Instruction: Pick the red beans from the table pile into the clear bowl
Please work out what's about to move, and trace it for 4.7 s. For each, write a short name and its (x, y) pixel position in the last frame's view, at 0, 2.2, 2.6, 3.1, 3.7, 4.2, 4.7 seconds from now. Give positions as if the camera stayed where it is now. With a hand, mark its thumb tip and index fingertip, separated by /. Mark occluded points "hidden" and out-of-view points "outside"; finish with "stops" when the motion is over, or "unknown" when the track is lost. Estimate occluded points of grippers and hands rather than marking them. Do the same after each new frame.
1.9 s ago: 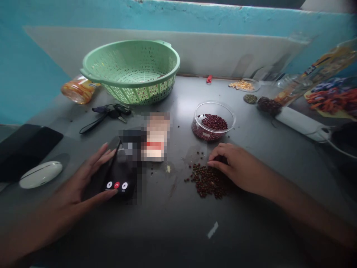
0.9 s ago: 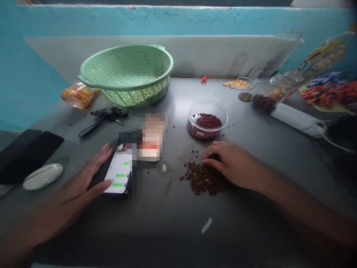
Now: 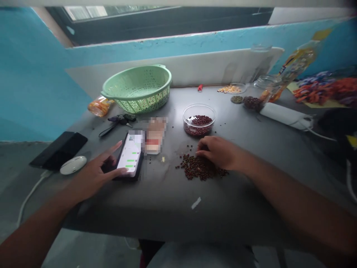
clear plastic bowl of red beans: (199, 121) (199, 121) (199, 121) (199, 121) (198, 119) (193, 109) (196, 116)
black smartphone: (131, 154) (126, 145) stops
left hand: (128, 164)/(118, 144) (174, 133)/(177, 136) (180, 136)/(179, 140) (200, 147)/(200, 148) (198, 129)/(186, 123) (198, 121)/(183, 113) (197, 126)/(186, 118)
right hand: (197, 153)/(198, 155) (234, 147)/(230, 145) (234, 145)/(230, 142) (235, 145)/(232, 147) (237, 127)/(235, 129) (229, 117)/(225, 117) (224, 161)/(215, 155)

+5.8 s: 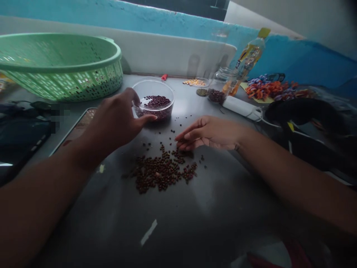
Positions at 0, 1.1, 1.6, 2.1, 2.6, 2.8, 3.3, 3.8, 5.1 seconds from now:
clear plastic bowl of red beans: (154, 101) (162, 97) (160, 96) (158, 98) (165, 100) (176, 108) (158, 95) (158, 96) (161, 96)
left hand: (154, 116)/(143, 103) (159, 119)/(150, 99) (158, 118)/(147, 99) (157, 119)/(148, 100) (162, 123)/(150, 105) (169, 131)/(158, 111) (157, 114)/(142, 94) (158, 116)/(146, 97) (159, 119)/(149, 96)
right hand: (183, 140)/(177, 141) (167, 179)/(160, 160) (166, 177)/(166, 179) (176, 146)/(170, 146) (181, 121)/(179, 115) (183, 113)/(179, 99) (158, 179)/(148, 169) (161, 163)/(157, 162) (164, 157)/(160, 147)

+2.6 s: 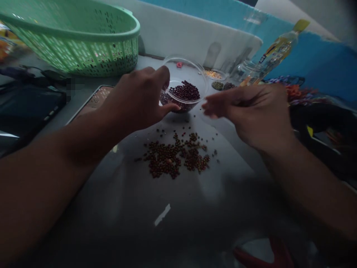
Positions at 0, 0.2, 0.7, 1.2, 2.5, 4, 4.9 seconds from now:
clear plastic bowl of red beans: (184, 86) (194, 96) (177, 79) (177, 80) (181, 80) (157, 83) (157, 83)
pile of loose beans: (173, 156) (173, 156) (173, 156) (173, 156) (173, 156) (186, 156) (194, 157)
left hand: (179, 109)/(168, 88) (186, 118)/(177, 96) (176, 99)/(162, 75) (176, 101)/(166, 79) (177, 104)/(169, 78) (196, 181)/(184, 131) (213, 133)/(208, 140)
right hand: (205, 108)/(203, 102) (208, 100)/(207, 83) (171, 166)/(161, 154) (177, 150)/(172, 148) (182, 143)/(179, 132) (195, 187)/(189, 132) (211, 172)/(200, 150)

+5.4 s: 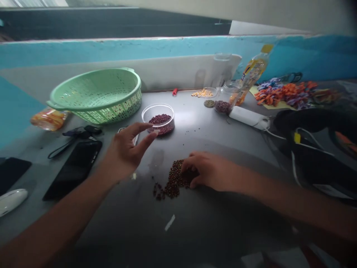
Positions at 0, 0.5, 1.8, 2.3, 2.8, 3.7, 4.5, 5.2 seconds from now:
clear plastic bowl of red beans: (159, 120) (159, 120) (161, 121) (170, 123) (173, 124) (181, 122) (177, 120) (174, 119)
pile of loose beans: (175, 179) (187, 175) (179, 178) stops
left hand: (157, 134)/(155, 130) (189, 199)/(182, 159) (170, 132)/(159, 124) (171, 132)/(163, 127) (173, 133)/(164, 128) (181, 141)/(175, 129) unknown
right hand: (192, 187)/(183, 175) (202, 181)/(192, 163) (188, 162)/(184, 162) (185, 184)/(176, 176) (182, 157)/(179, 160) (186, 119)/(183, 113) (188, 187)/(181, 174) (179, 172)/(175, 171)

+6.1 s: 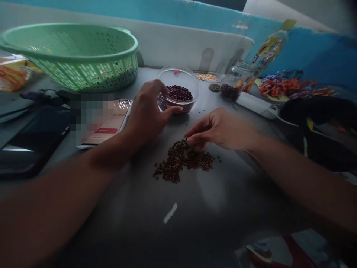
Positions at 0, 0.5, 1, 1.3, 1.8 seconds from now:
clear plastic bowl of red beans: (177, 91) (186, 96) (174, 91) (176, 91) (179, 95)
left hand: (179, 110)/(169, 98) (184, 116)/(177, 103) (174, 108)/(164, 99) (176, 108)/(167, 98) (179, 112)/(170, 102)
right hand: (186, 143)/(186, 140) (195, 94)/(196, 94) (183, 158)/(177, 147) (185, 155)/(181, 155) (193, 130)/(184, 129)

